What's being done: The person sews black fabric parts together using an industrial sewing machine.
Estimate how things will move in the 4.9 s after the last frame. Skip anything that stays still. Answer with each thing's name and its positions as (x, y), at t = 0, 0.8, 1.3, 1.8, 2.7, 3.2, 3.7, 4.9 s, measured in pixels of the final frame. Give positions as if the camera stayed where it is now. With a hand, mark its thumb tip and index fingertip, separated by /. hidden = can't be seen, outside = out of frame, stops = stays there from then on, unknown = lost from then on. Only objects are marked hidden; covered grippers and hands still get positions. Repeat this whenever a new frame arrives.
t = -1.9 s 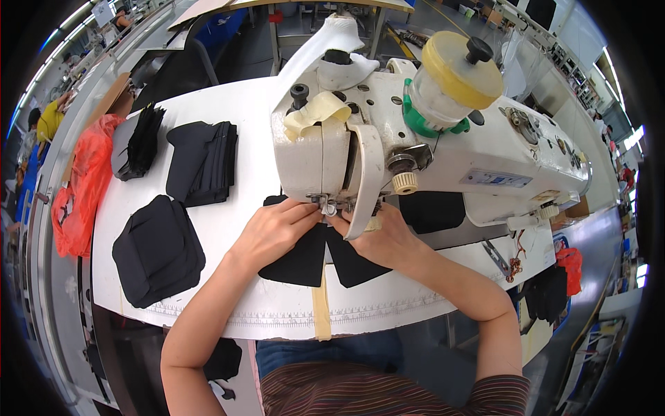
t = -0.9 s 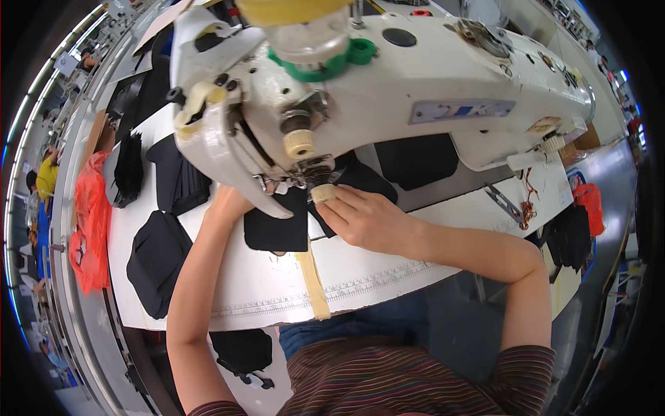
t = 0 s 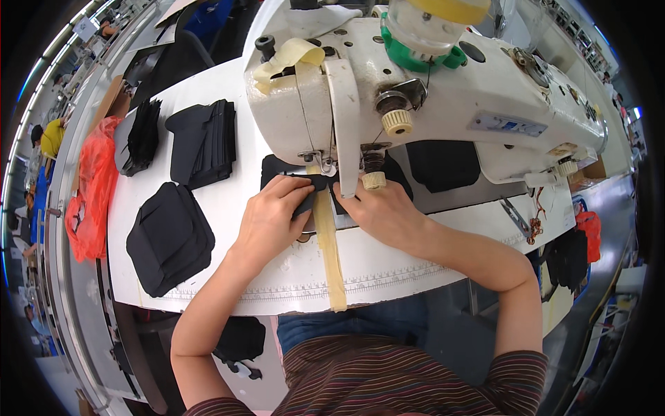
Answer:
black fabric panel with narrow tab: (291, 189) (297, 195) (299, 193) (292, 183) (296, 183) (298, 183) (286, 165) hidden
rounded black fabric panel: (376, 189) (375, 194) (375, 191) (367, 189) (368, 183) (369, 181) (362, 170) (364, 150)
left hand: (304, 210)/(311, 189) (316, 205)/(327, 184) (318, 203)/(326, 181) (310, 198)/(314, 185) (319, 210)/(330, 197) (316, 219)/(330, 207) (308, 201)/(327, 189) (266, 140)/(269, 129)
right hand: (357, 203)/(352, 195) (357, 199)/(349, 186) (356, 199)/(346, 181) (360, 212)/(349, 200) (360, 211)/(348, 198) (364, 216)/(350, 207) (361, 197)/(345, 188) (459, 192)/(455, 177)

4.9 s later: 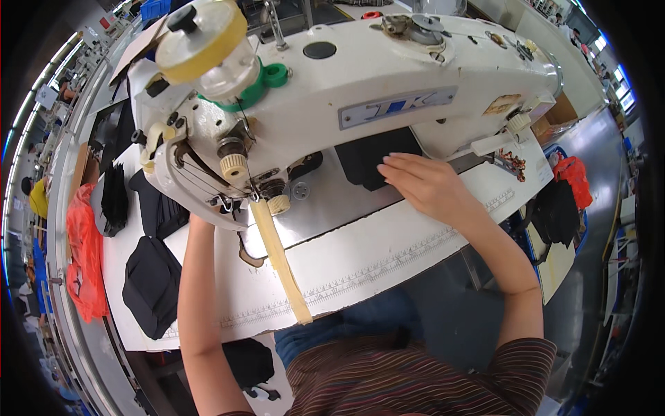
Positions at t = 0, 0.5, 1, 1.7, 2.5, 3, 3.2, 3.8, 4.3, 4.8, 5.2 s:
black fabric panel with narrow tab: hidden (131, 234) (145, 290) stops
rounded black fabric panel: (306, 164) (160, 211) (165, 279) stops
black fabric panel with narrow tab: hidden hidden (155, 198) (211, 225) (229, 246) (240, 242) (249, 258) (262, 262) (266, 264) (267, 260) (263, 257)
rounded black fabric panel: (374, 158) (382, 152) (373, 163) (334, 242) (336, 257) (335, 249) (334, 247) (332, 242) stops
left hand: (219, 177)/(219, 166) (115, 218)/(110, 214) (146, 244)/(132, 222) (220, 245)/(225, 228) (260, 222)/(259, 204) (233, 215)/(236, 200) (249, 221)/(251, 208) (269, 221)/(270, 210) stops
right hand: (406, 180)/(397, 168) (398, 162)/(392, 154) (375, 205)/(371, 202) (329, 200)/(330, 183) (324, 216)/(315, 208) (311, 214)/(295, 206) (306, 213)/(290, 208) (304, 209)/(288, 204) (302, 210)/(291, 203) (302, 207)/(291, 202) (308, 213)/(293, 205)

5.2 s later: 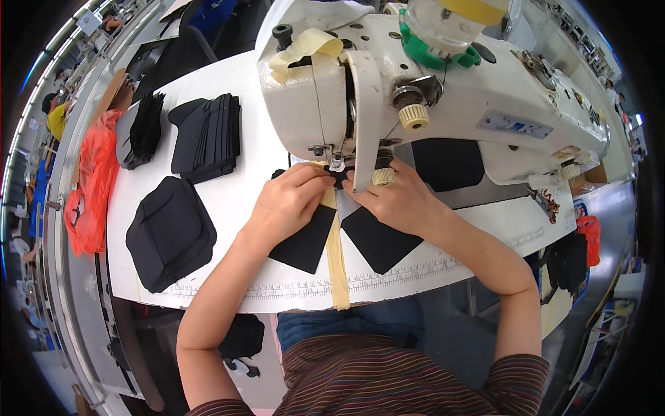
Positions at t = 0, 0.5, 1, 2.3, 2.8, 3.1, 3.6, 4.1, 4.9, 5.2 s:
black fabric panel with narrow tab: (302, 230) (304, 233) (303, 232) (293, 205) (302, 195) (298, 191) (301, 191) (301, 192) (303, 185) (303, 179)
rounded black fabric panel: (380, 233) (379, 233) (381, 233) (378, 195) (379, 188) (375, 188) (379, 191) (380, 193) (378, 185) (377, 181)
left hand: (320, 192)/(330, 180) (319, 196)/(331, 185) (318, 198)/(331, 183) (294, 158)/(298, 139) (294, 232)/(317, 190) (308, 212)/(325, 184) (317, 210)/(334, 178) (325, 199)/(333, 178) (323, 217)/(334, 205) (326, 212)/(336, 201)
right hand: (365, 196)/(353, 184) (364, 195)/(353, 185) (361, 193)/(352, 186) (368, 214)/(350, 189) (362, 200)/(358, 186) (363, 202)/(349, 180) (364, 201)/(353, 183) (364, 199)/(352, 181) (363, 214)/(352, 199) (364, 209)/(353, 194)

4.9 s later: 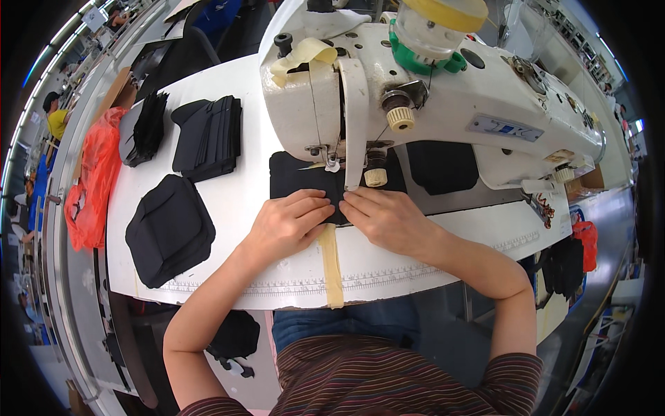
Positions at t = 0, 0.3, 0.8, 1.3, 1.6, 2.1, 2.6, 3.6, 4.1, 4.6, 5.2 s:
black fabric panel with narrow tab: (301, 187) (302, 182) (299, 177) (299, 175) (293, 163) (284, 158) (236, 182) (154, 233) stops
rounded black fabric panel: (374, 189) (374, 185) (370, 185) (372, 180) (367, 172) (378, 168) (364, 157) (187, 226) stops
rounded black fabric panel: hidden hidden hidden hidden hidden hidden (434, 170) (391, 216) (390, 236) (390, 241) (379, 227)
black fabric panel with narrow tab: hidden hidden hidden hidden hidden hidden hidden (190, 140) (190, 140) (190, 140) (203, 136)
left hand: (320, 219)/(331, 208) (323, 214)/(332, 203) (318, 212)/(332, 202) (311, 212)/(327, 202) (313, 200)/(329, 189) (308, 189)/(320, 176) (259, 156)/(265, 144) (135, 225)/(125, 208) (354, 216)/(360, 182) (353, 223)/(342, 205) (200, 139)/(195, 133)
right hand: (359, 217)/(348, 202) (360, 213)/(349, 198) (367, 214)/(357, 204) (365, 212)/(346, 201) (365, 198)/(346, 188) (378, 204)/(368, 196) (449, 181)/(444, 167) (411, 223)/(390, 207) (388, 265)/(384, 236) (384, 223)/(370, 212) (370, 205)/(358, 190)

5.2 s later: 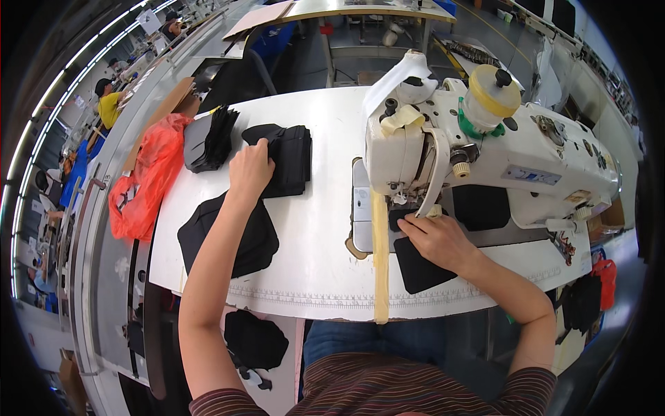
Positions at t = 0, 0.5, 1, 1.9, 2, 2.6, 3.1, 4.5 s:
black fabric panel with narrow tab: (272, 158) (274, 153) (255, 124) (347, 260) (348, 257) (363, 249) stops
left hand: (265, 160)/(260, 153) (287, 164)/(278, 155) (246, 101)/(251, 90) (350, 242)/(362, 230) (347, 234)/(357, 221) (368, 228)/(380, 219) stops
right hand: (415, 236)/(407, 222) (413, 236)/(409, 225) (412, 236)/(406, 226) (406, 231)/(396, 216) stops

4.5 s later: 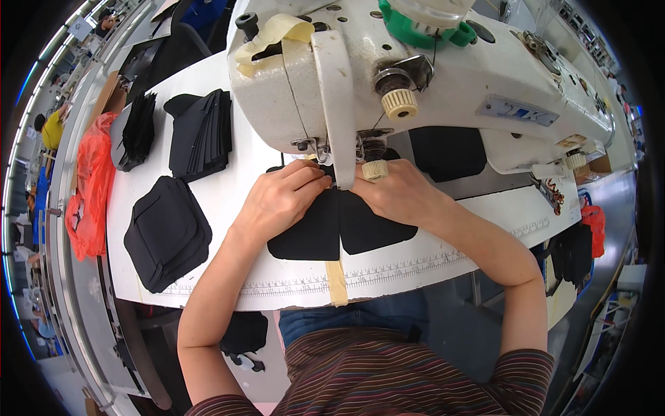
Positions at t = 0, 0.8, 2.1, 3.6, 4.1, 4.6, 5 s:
rounded black fabric panel: (375, 218) (376, 219) (374, 195) (370, 187) (373, 188) (374, 189) (374, 181)
black fabric panel with narrow tab: (306, 223) (305, 222) (303, 204) (297, 197) (299, 188) (298, 189) (299, 183)
left hand: (312, 190)/(324, 180) (315, 192)/(327, 179) (302, 176)/(318, 166) (291, 210)/(304, 180) (312, 206)/(326, 176) (315, 202)/(327, 173) (316, 192)/(326, 168)
right hand: (358, 187)/(349, 179) (355, 190)/(349, 182) (391, 228)/(361, 206) (359, 197)/(351, 185) (361, 198)/(348, 183) (362, 198)/(354, 185) (358, 192)/(346, 177)

